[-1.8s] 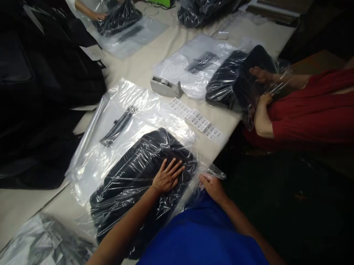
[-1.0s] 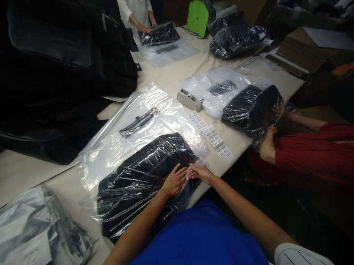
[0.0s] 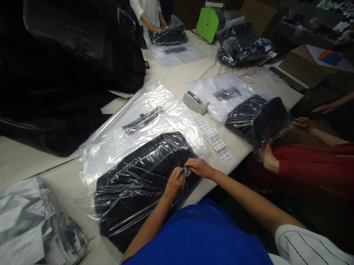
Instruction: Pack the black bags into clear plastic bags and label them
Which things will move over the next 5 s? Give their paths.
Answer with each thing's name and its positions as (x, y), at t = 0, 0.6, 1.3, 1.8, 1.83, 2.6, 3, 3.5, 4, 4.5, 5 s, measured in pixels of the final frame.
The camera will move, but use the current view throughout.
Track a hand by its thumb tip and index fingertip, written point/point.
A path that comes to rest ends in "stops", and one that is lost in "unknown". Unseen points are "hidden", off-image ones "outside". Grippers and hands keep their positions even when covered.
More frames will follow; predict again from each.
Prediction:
black bag in clear plastic bag: (144, 185) (147, 183) (150, 184) (148, 186) (149, 186) (152, 185) (151, 184) (152, 181) (151, 173) (156, 172) (154, 174)
left hand: (183, 178)/(186, 177) (181, 176)/(190, 167) (180, 177)/(182, 166) (184, 179)/(187, 170) (185, 180)/(188, 170) (187, 186)/(188, 172) (145, 185)/(141, 172) (126, 195)/(125, 181) (119, 192)/(118, 178) (120, 192)/(118, 179) (119, 193)/(118, 181)
right hand: (188, 167)/(184, 168) (188, 157)/(186, 151) (208, 169)/(205, 174) (200, 186)/(195, 187) (201, 187)/(198, 189) (164, 152)/(161, 144) (165, 150)/(162, 140) (172, 146)/(172, 137) (173, 146)/(170, 136) (166, 169)/(157, 162) (154, 207)/(136, 204)

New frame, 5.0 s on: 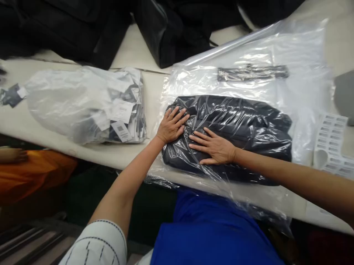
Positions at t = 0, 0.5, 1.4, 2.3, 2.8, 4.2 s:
black bag in clear plastic bag: (227, 138) (226, 142) (223, 144) (220, 143) (223, 142) (239, 143)
left hand: (184, 127)/(190, 116) (152, 171)/(143, 159) (151, 186)/(141, 180) (147, 189)/(148, 183) (237, 132)/(242, 116) (255, 176)/(278, 175)
right hand: (202, 163)/(191, 147) (198, 165)/(188, 150) (199, 165)/(187, 152) (200, 168)/(187, 158) (198, 178)/(186, 172) (260, 190)/(275, 182)

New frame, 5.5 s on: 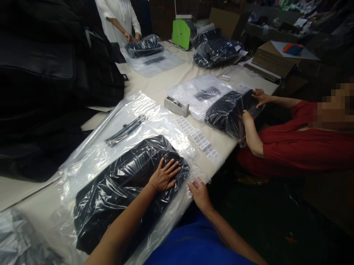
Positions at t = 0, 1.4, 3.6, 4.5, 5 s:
black bag in clear plastic bag: (132, 194) (127, 194) (138, 170) (130, 195) (132, 195)
left hand: (177, 182)/(182, 168) (167, 172)/(169, 163) (165, 172)/(170, 165) (167, 175)/(169, 167) (166, 176)/(168, 169)
right hand: (189, 181)/(191, 186) (171, 169)/(167, 166) (194, 110)/(195, 112) (163, 164)/(165, 166) (164, 163)/(168, 168)

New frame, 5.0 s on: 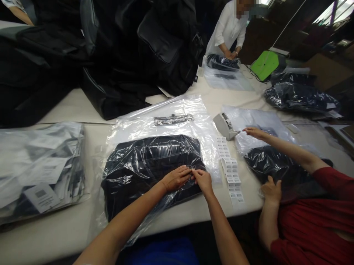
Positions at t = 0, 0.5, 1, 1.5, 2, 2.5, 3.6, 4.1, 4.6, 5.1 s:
black bag in clear plastic bag: (153, 174) (152, 175) (154, 174) (154, 176) (156, 173) (155, 175) (156, 172) (158, 171) (157, 169) (159, 168)
left hand: (187, 181)/(192, 176) (188, 180)/(192, 174) (188, 179)/(192, 173) (188, 179)/(191, 172) (180, 173)/(189, 170) (155, 188)/(163, 176) (153, 183)/(160, 172) (152, 182)/(160, 171) (144, 174)/(151, 170) (111, 224)/(115, 203)
right hand: (192, 169)/(191, 176) (193, 168)/(192, 178) (193, 172)/(197, 185) (195, 178)/(199, 188) (171, 219)/(175, 219) (149, 220)/(149, 219) (148, 206)/(141, 191) (127, 214)/(129, 216) (128, 191)/(135, 198) (129, 184)/(135, 191)

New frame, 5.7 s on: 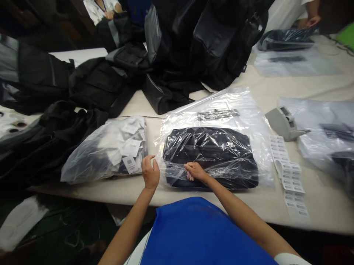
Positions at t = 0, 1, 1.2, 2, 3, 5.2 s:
left hand: (158, 161)/(158, 158) (189, 168)/(186, 171) (188, 164)/(187, 169) (189, 163)/(191, 163) (202, 176)/(210, 170) unknown
right hand: (184, 165)/(188, 172) (216, 177)/(220, 180) (216, 168)/(218, 175) (218, 166)/(218, 164) (218, 171)/(213, 161) (327, 141)/(321, 144)

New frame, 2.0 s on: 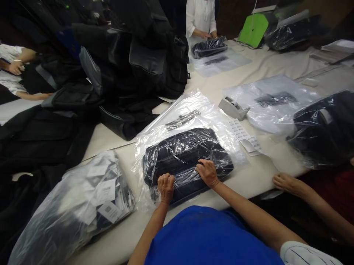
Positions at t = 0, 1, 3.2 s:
left hand: (171, 179)/(173, 177) (187, 184)/(191, 175) unknown
right hand: (197, 168)/(197, 166) (199, 173)/(191, 166) (259, 113)/(257, 116)

